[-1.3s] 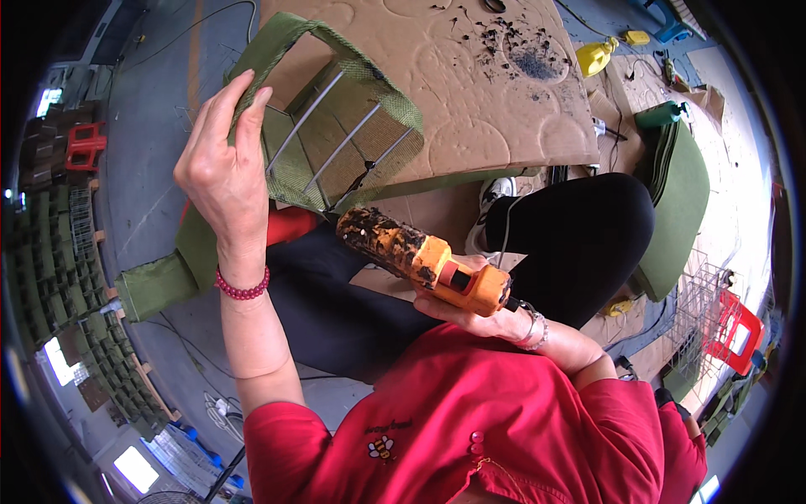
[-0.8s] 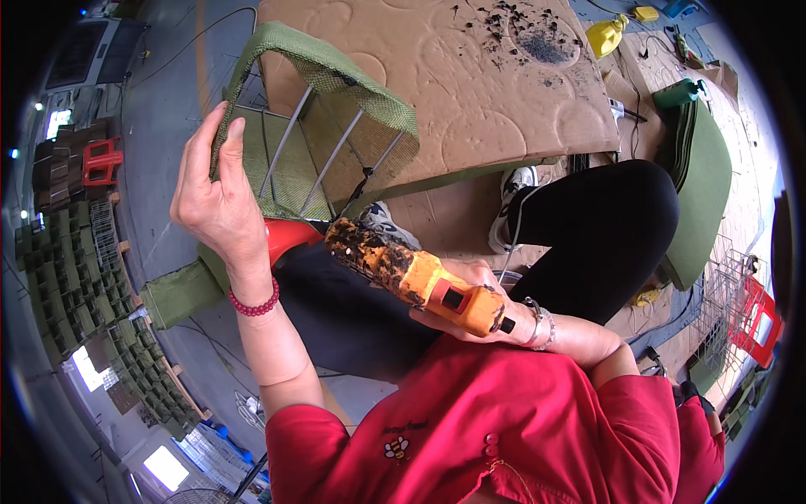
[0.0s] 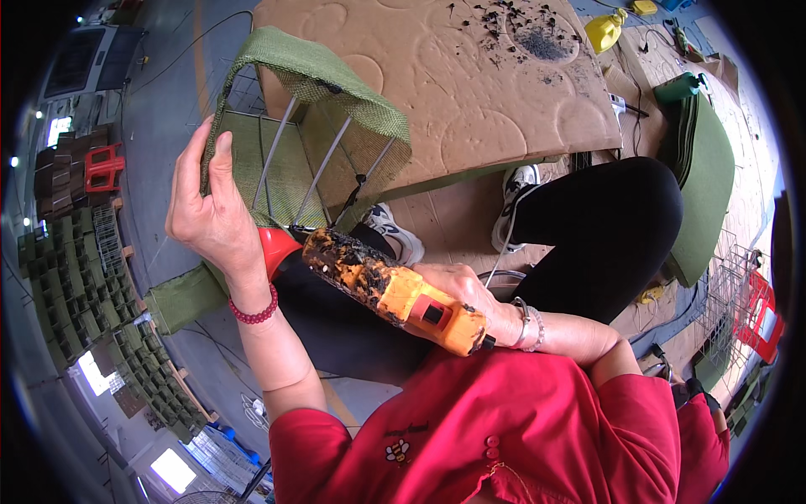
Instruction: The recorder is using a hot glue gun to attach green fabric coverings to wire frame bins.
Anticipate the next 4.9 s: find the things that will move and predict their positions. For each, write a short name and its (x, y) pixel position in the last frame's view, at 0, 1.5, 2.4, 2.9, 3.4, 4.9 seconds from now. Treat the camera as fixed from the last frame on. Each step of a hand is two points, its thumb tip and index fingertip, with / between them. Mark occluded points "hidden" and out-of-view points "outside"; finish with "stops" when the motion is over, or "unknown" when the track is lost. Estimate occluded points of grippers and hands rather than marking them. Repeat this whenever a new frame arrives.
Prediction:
green fabric-covered wire bin: (312, 131) (311, 134) (301, 128) (299, 124) (307, 122) (316, 113)
orange hot glue gun: (397, 292) (442, 276) (468, 252) (489, 227) (500, 211) (510, 196)
left hand: (220, 136)/(204, 119) (230, 127)/(213, 114) (236, 113)/(221, 103) (244, 99)/(225, 89) (251, 89)/(231, 84) (271, 70)/(253, 59)
right hand: (407, 324)/(420, 295) (437, 313)/(438, 285) (447, 301)/(452, 281) (466, 277)/(475, 265) (472, 261)/(481, 257) (486, 241)/(485, 238)

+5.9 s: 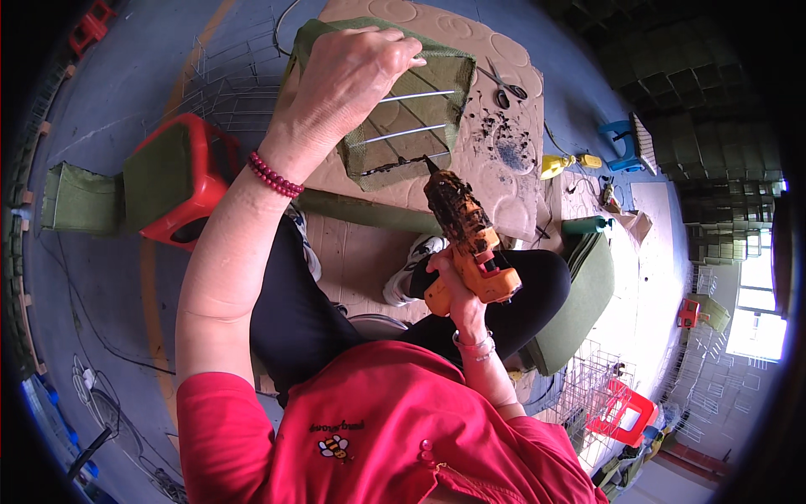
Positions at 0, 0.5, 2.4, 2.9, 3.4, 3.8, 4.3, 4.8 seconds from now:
green fabric-covered wire bin: (397, 107) (398, 105) (403, 95) stops
orange hot glue gun: (470, 236) (479, 234) (474, 245) (476, 243) (485, 238) (487, 239) (479, 242) (473, 243)
left hand: (411, 63)/(412, 45) (424, 66)/(425, 51) (471, 96)/(484, 93) (474, 101)/(486, 96) (482, 106)/(494, 94) stops
right hand: (437, 260)/(436, 261) (446, 258)/(447, 259) (444, 264)/(446, 264) (446, 263)/(449, 265) (453, 259)/(457, 258) (454, 260)/(458, 258) (447, 262)/(454, 259) (444, 264)/(448, 261)

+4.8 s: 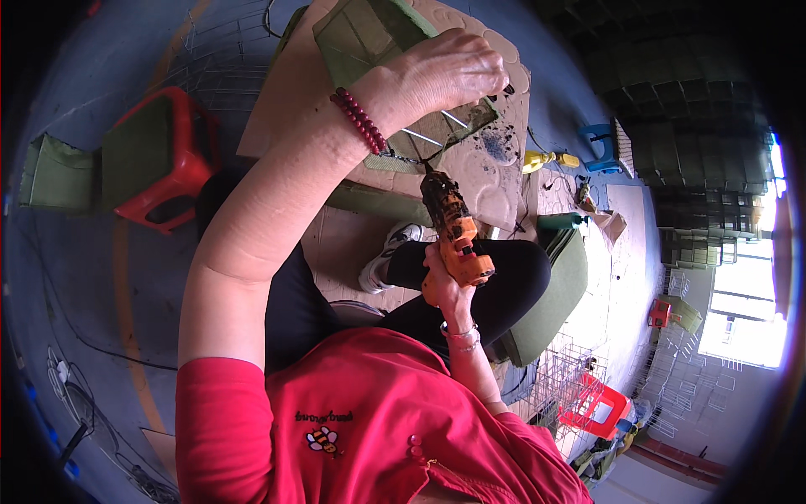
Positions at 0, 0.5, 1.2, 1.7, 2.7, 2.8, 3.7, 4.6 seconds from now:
green fabric-covered wire bin: (401, 73) (400, 73) (406, 78) (386, 97) (385, 55) stops
orange hot glue gun: (456, 229) (452, 228) (486, 230) (478, 149) (474, 165) stops
left hand: (473, 94)/(490, 80) (468, 92)/(481, 78) (458, 59)/(465, 41) (412, 40)/(409, 24) outside outside (129, 106)/(131, 94) (188, 68)/(198, 64)
right hand: (426, 249)/(430, 247) (422, 249)/(425, 250) (452, 245)/(454, 239) (477, 166)/(486, 162) (536, 206)/(527, 203) (533, 224)/(524, 223) (531, 191)/(527, 193) (530, 154)/(526, 166)

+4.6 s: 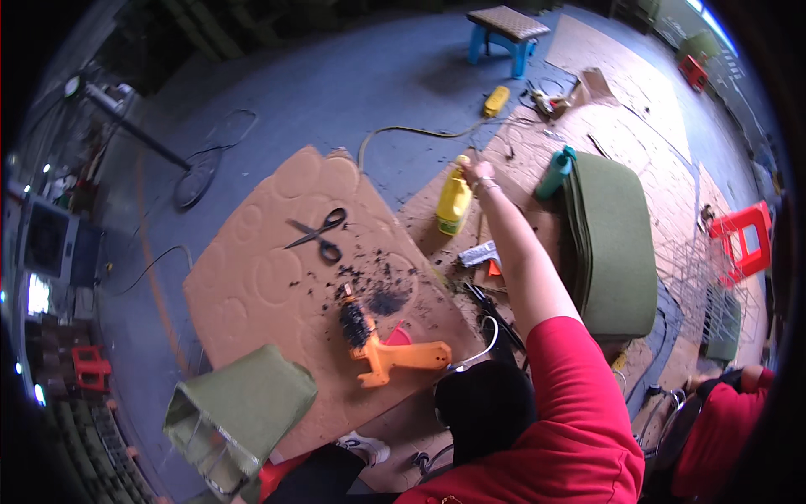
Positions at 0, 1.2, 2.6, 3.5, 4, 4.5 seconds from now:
left hand: (202, 446)/(202, 436) outside/(299, 503) outside/(305, 486) outside/(323, 483) (329, 496)/(320, 464) (281, 499)/(270, 496)
right hand: (438, 167)/(450, 176) outside (360, 484)/(361, 481) outside outside/(314, 499) (302, 471)/(274, 473)

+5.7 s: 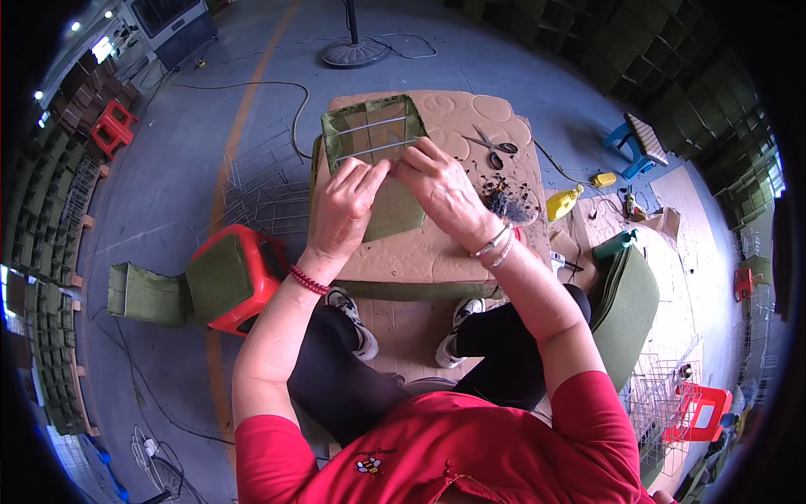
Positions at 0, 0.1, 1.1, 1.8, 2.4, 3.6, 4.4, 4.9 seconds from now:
green fabric-covered wire bin: (377, 161) (376, 162) (400, 217) (391, 191) (391, 193) (387, 192) (392, 196) (388, 187)
left hand: (378, 182)/(386, 163) (381, 179)/(388, 161) (392, 282)/(407, 249) (386, 260)/(397, 233) (356, 237)/(359, 216) (347, 255)/(366, 236) (362, 270)/(374, 252) (352, 251)/(384, 223)
right hand: (409, 186)/(404, 173) (410, 177)/(406, 173) (430, 288)/(418, 265) (422, 251)/(410, 224) (411, 238)/(402, 220) (416, 244)/(411, 232) (428, 253)/(423, 243) (406, 253)/(402, 239)

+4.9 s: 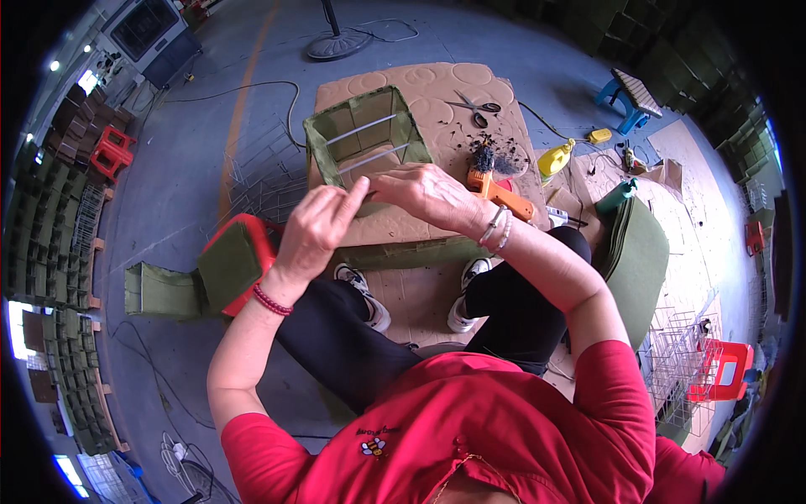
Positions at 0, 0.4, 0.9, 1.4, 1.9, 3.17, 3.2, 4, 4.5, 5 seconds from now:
green fabric-covered wire bin: (368, 145) (369, 157) (369, 154) (379, 157) (376, 157) (389, 143) (389, 144) (387, 146) (382, 146) (402, 144)
left hand: (342, 208)/(366, 175) (324, 194)/(336, 162) (389, 210)/(414, 180) (398, 223)/(414, 183) (408, 224)/(412, 188) (385, 175)/(395, 145) (382, 174)/(388, 144) (359, 161)/(356, 136) (352, 159)/(354, 140) (369, 162)/(376, 141)
right hand: (393, 204)/(387, 191) (426, 197)/(414, 181) (425, 215)/(412, 196) (436, 216)/(416, 203) (446, 207)/(424, 187) (418, 189)/(419, 176) (419, 190)/(418, 175) (408, 172)/(409, 161) (386, 176)/(382, 170) (395, 172)/(403, 161)

